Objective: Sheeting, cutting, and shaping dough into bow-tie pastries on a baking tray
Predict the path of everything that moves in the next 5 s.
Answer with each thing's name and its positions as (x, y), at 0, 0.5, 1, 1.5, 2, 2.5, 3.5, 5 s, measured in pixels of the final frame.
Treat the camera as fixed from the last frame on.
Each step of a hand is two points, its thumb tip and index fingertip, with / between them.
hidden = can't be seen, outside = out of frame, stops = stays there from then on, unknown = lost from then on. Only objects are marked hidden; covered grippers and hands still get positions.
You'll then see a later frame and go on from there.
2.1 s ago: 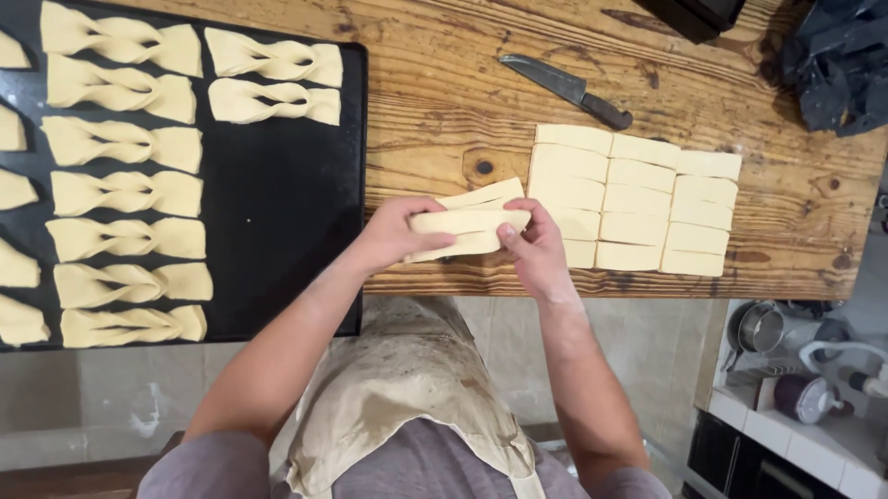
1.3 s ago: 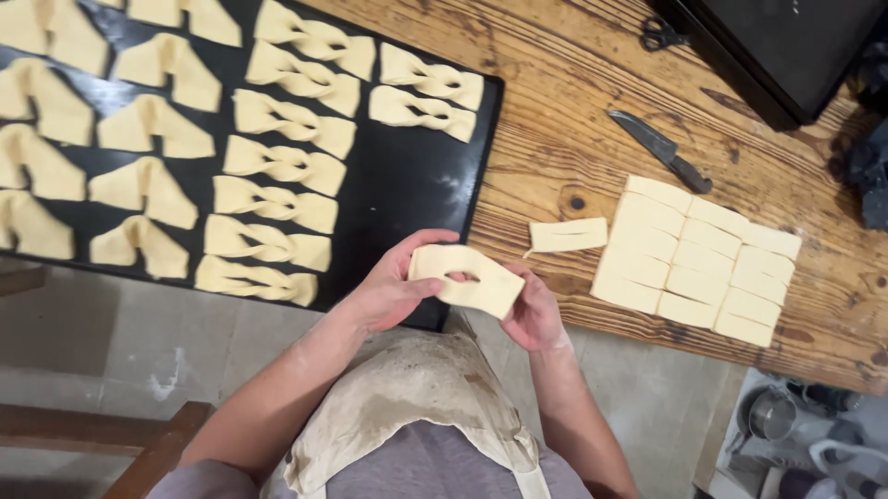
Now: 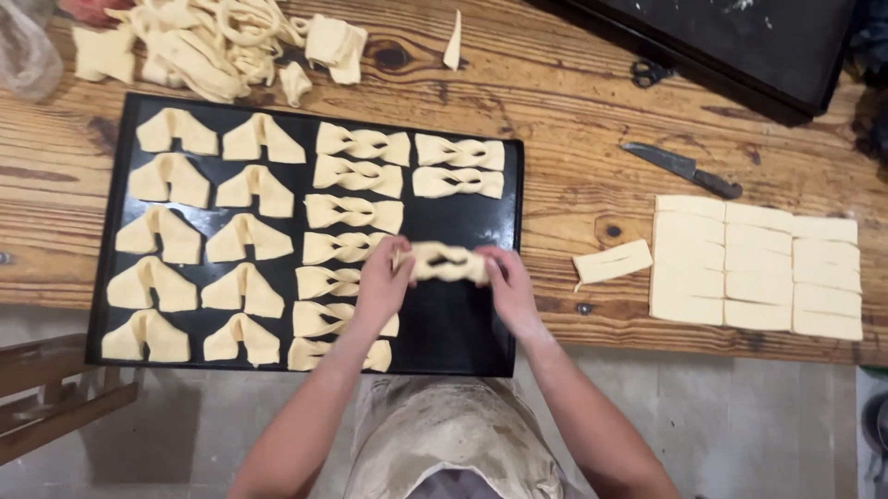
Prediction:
slit dough strip: (447, 262) (453, 220) stops
slit dough strip: (612, 262) (612, 262) (607, 270) (593, 291) (513, 318) (457, 345) (449, 267) (435, 246)
left hand: (414, 256)/(412, 247) (424, 223)/(421, 207) (484, 295)/(489, 283) (578, 282)/(578, 259) (519, 338)/(508, 284) (447, 357)/(462, 337) (415, 269)/(414, 261) (598, 352)/(594, 338)
right hand: (486, 259)/(481, 247) (497, 224)/(497, 215) (627, 272)/(653, 259) (630, 297)/(629, 284) (572, 314)/(546, 306) (454, 352)/(452, 319) (483, 271)/(485, 248) (713, 216)/(713, 193)

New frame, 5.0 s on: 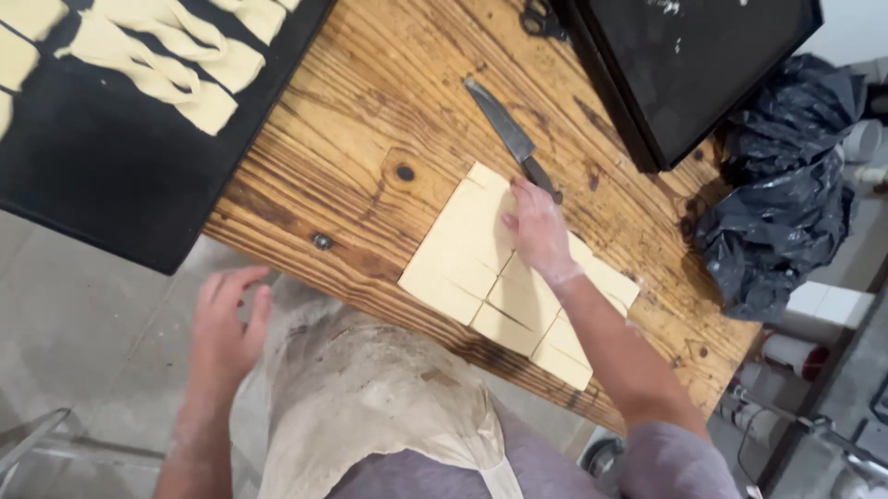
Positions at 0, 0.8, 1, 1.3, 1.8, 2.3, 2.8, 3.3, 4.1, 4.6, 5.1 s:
small dough offcut: (495, 186) (442, 226) (394, 227) outside hidden hidden hidden hidden hidden hidden hidden
kitchen knife with dark handle: (512, 137) (512, 137) (512, 137) (512, 137) (512, 137) (512, 137) (522, 146) (464, 260) (490, 280) (510, 262) (519, 255)
left hand: (261, 289)/(265, 271) (437, 249)/(443, 240) (371, 251)/(372, 233) (256, 249)/(268, 241) (284, 261)/(291, 252) (391, 313)/(390, 300) (428, 316)/(423, 300) (430, 300)/(424, 278) (450, 279)/(436, 245) (467, 257)/(458, 222) (478, 239)/(472, 201)
right hand: (506, 213)/(518, 188) (433, 243)/(442, 213) (403, 225)/(402, 239) outside (431, 155)/(447, 118) (555, 221)/(550, 197) (545, 191)/(539, 175) (489, 289)/(470, 251) (521, 311)/(489, 277) (539, 295)/(513, 262) (543, 284)/(514, 253)

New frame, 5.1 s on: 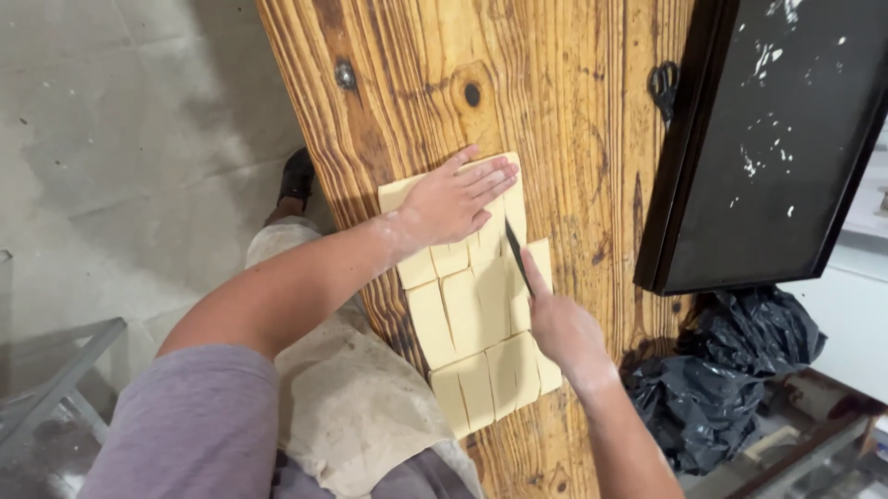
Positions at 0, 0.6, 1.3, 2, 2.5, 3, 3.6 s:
kitchen knife with dark handle: (519, 261) (561, 226) (556, 244) stops
slit dough strip: (448, 255) (448, 255) (479, 250) (396, 226) (309, 92) outside outside
left hand: (490, 219)/(512, 182) (447, 208)/(458, 183) (489, 275)/(515, 243) (391, 196)/(406, 179) (280, 79)/(311, 39) outside outside
right hand: (528, 299)/(519, 253) (540, 264)/(576, 240) (475, 256)/(479, 265) (404, 209)/(406, 193) (278, 149)/(327, 73) outside outside

